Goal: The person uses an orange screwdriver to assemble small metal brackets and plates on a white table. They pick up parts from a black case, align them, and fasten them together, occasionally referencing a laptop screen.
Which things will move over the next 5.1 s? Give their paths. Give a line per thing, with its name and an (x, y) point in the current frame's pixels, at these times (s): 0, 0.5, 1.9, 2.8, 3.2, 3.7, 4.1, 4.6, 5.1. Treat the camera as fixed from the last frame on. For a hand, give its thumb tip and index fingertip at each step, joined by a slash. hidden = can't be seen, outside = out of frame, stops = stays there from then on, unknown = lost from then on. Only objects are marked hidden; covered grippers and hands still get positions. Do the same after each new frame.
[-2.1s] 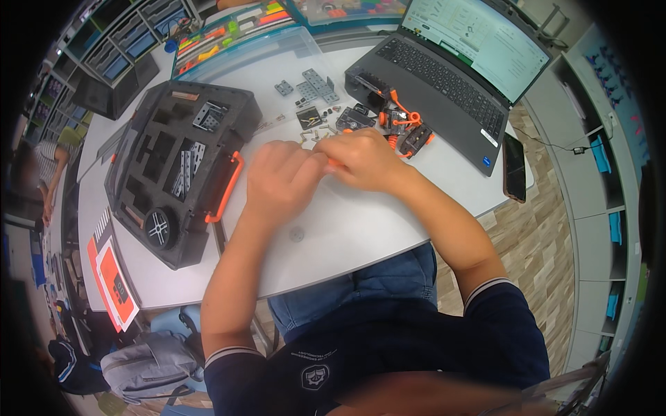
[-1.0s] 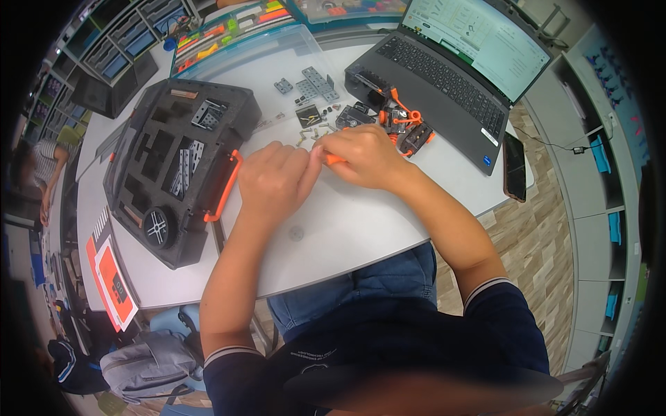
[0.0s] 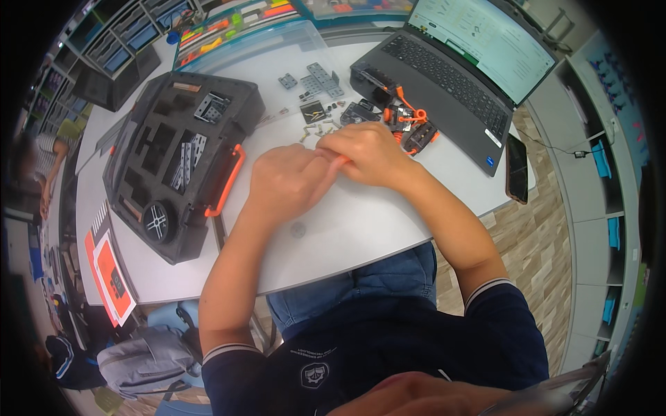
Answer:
orange screwdriver: (342, 162) (353, 140) (367, 133) (374, 134) (373, 134) (373, 135) (373, 136) (382, 125) (255, 114)
medium perforated gray plate: hidden hidden (194, 156) (165, 166) (158, 164) (147, 178) stops
medium perforated gray plate: hidden hidden hidden (205, 154) (205, 154) (205, 154) (206, 154) (205, 155) (124, 167)
left hand: (336, 165)/(318, 171) (333, 158)/(314, 161) (192, 151)/(189, 138) (158, 151)/(158, 142) (147, 154)/(147, 152) (147, 158)/(142, 152) (202, 161)/(201, 133) (191, 154)/(189, 137) (111, 175)/(115, 161)
right hand: (326, 158)/(328, 150) (330, 131)/(337, 129) (340, 125)/(346, 122) (347, 123)/(350, 119) (345, 125)/(349, 121) (346, 127)/(349, 123) (346, 127)/(350, 123) (355, 111)/(354, 110) (229, 129)/(232, 124)

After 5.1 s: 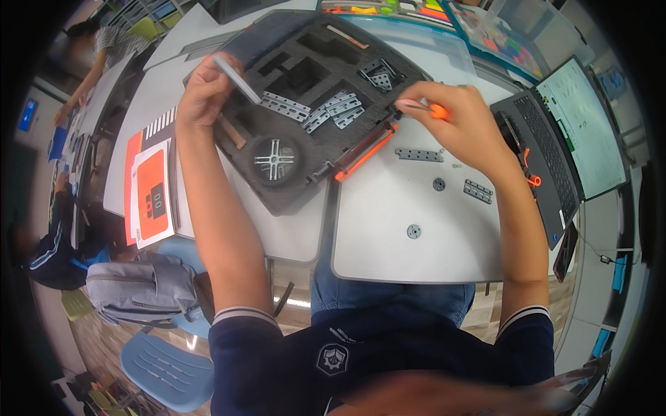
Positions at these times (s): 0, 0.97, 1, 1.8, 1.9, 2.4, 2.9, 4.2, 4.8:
orange screwdriver: (437, 111) (385, 102) (385, 102) (384, 101) (382, 98) (384, 105) (378, 105) (364, 112) (380, 88)
medium perforated gray plate: (237, 79) (262, 96) (261, 96) (260, 95) (260, 95) (261, 97) (262, 99) (254, 104) (255, 103)
short perforated gray plate: hidden (337, 100) (337, 100) (340, 103) (340, 102) (324, 128) stops
left hand: (224, 80)/(232, 67) (248, 92)/(249, 80) (247, 92)/(249, 79) (247, 92)/(250, 78) (247, 93)/(250, 77) (247, 94)/(249, 81) stops
right hand: (406, 109)/(405, 105) (364, 103)/(359, 98) (364, 104)/(358, 98) (363, 98)/(342, 77) (362, 95)/(350, 82) (375, 106)/(348, 99) (375, 107)/(368, 103) (353, 121)/(377, 129) (357, 106)/(367, 118)

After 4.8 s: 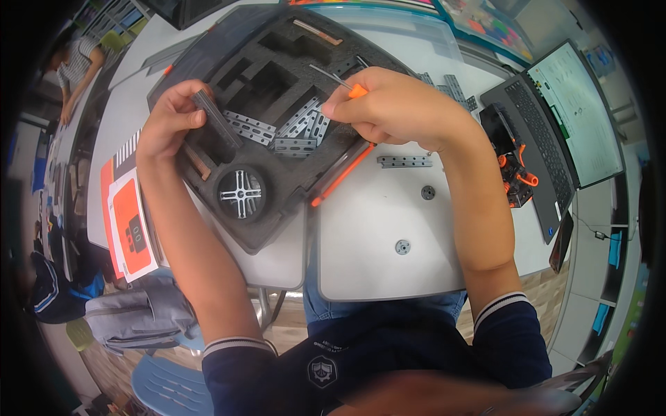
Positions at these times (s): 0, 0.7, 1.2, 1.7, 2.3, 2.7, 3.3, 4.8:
orange screwdriver: (356, 92) (336, 106) (310, 130) (424, 77) (412, 181) (409, 173) (424, 151) hidden
medium perforated gray plate: (218, 120) (220, 117) (222, 116) (222, 113) (212, 107) stops
short perforated gray plate: (295, 147) (295, 145) (289, 138) (364, 94) (391, 199) (385, 197) (382, 194) (365, 192)
short perforated gray plate: (317, 126) (310, 131) (340, 114) (384, 92) (399, 164) (403, 192) (406, 199) (406, 199)
left hand: (203, 119)/(202, 101) (203, 118)/(211, 95) (205, 118)/(210, 96) (207, 112)/(209, 94) (195, 108)/(203, 86) (192, 106)/(202, 85) (196, 102)/(203, 86) (197, 106)/(200, 91)
right hand: (329, 117)/(343, 128) (312, 118)/(335, 119) (294, 160)/(314, 137) (368, 109)/(390, 110) (390, 205)/(406, 192) (385, 203)/(398, 178) (397, 168)/(404, 156) (371, 204)/(382, 192)

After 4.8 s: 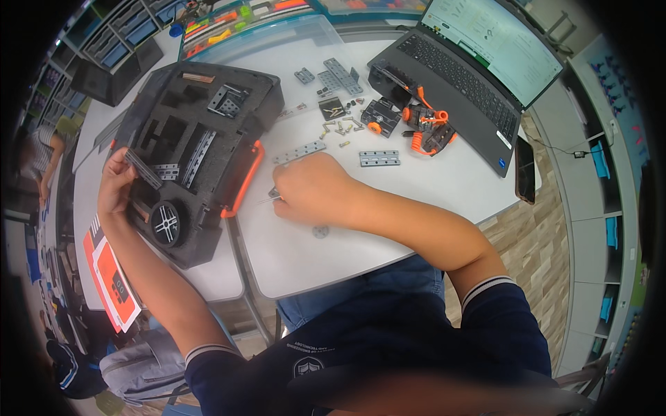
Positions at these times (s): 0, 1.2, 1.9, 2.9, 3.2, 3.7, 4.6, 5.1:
orange screwdriver: hidden (286, 185) (332, 102) (366, 53) (365, 56) (288, 89) (296, 101) (302, 110)
medium perforated gray plate: (166, 172) (166, 172) (166, 172) (166, 172) (166, 172) (166, 172) (164, 171) (251, 123)
medium perforated gray plate: (144, 168) (145, 169) (145, 169) (145, 169) (151, 164) (153, 163) (145, 171) (119, 169)
short perforated gray plate: (275, 193) (291, 203) stops
left hand: (134, 168)/(134, 156) (133, 169)/(136, 152) (135, 168)/(136, 156) (136, 170)/(138, 154) (140, 164)/(143, 149) (138, 161)/(142, 153) (133, 163)/(138, 155) (104, 162)/(113, 145)
right hand: (285, 203)/(295, 189) (286, 197)/(300, 187) (307, 107)/(326, 105) (360, 58)/(369, 55) (356, 59)/(366, 58) (272, 93)/(272, 85) (179, 178)/(186, 163) (274, 132)/(296, 119)

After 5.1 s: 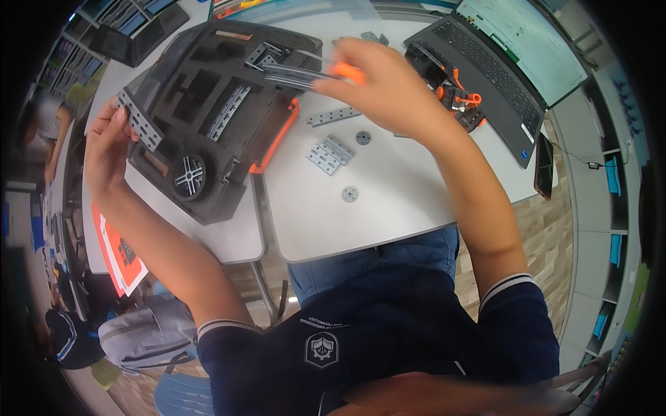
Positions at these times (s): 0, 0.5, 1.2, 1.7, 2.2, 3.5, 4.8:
orange screwdriver: (347, 72) (357, 219) (340, 228) (348, 223) (352, 221) (348, 202) hidden
medium perforated gray plate: (296, 77) (326, 194) (305, 192) (305, 193) (313, 188) (311, 169) (313, 158)
medium perforated gray plate: (140, 120) (294, 205) (297, 205) (299, 205) (304, 197) (301, 179) (307, 170)
short perforated gray plate: (324, 159) (324, 159) (324, 159) (324, 159) (324, 159) (324, 159) (327, 144)
short perforated gray plate: (338, 150) (338, 150) (338, 150) (338, 150) (338, 150) (338, 150) (337, 134)
left hand: (125, 111)/(136, 96) (282, 195)/(276, 184) (306, 224)/(274, 189) (317, 232)/(272, 177) (322, 219)/(285, 180) (325, 201)/(287, 172) (329, 180)/(289, 150)
right hand: (316, 90)/(338, 81) (348, 218)/(353, 208) (330, 222)/(327, 207) (335, 218)/(333, 203) (337, 215)/(337, 201) (339, 197)/(332, 184) (350, 154)/(332, 145)

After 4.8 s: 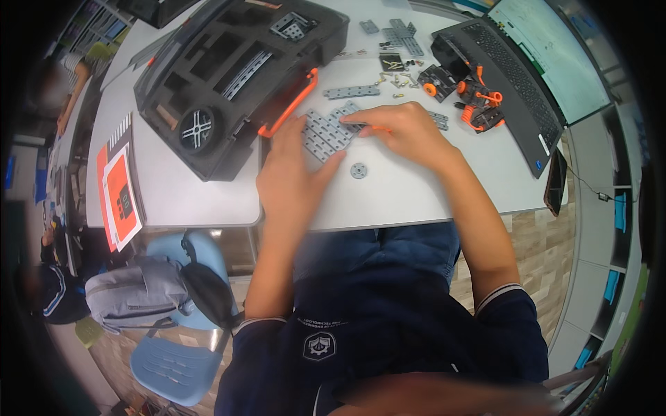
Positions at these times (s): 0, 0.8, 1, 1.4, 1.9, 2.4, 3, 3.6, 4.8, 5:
orange screwdriver: hidden (376, 107) (380, 67) (424, 55) (418, 63) (258, 54) (265, 66) hidden (323, 172) (389, 80)
long perforated gray plate: (246, 74) (246, 74) (246, 74) (246, 74) (246, 74) (245, 77) (252, 81) (244, 75) (306, 170) (312, 171)
left hand: (339, 155)/(303, 119) (340, 157)/(299, 114) (339, 172)/(320, 136) (107, 57)/(112, 43) (111, 118)/(115, 114) (117, 117)/(123, 111) (119, 111)/(124, 105) (144, 88)/(138, 91) (148, 88)/(149, 88) (147, 88)/(148, 88)
right hand: (363, 133)/(346, 120) (350, 121)/(337, 97) (346, 83)/(335, 65) (394, 46)/(391, 49) (387, 52)/(390, 55) (263, 69)/(260, 62) (274, 74)/(273, 63) (265, 60)/(262, 58) (323, 171)/(332, 165) (377, 83)/(382, 78)

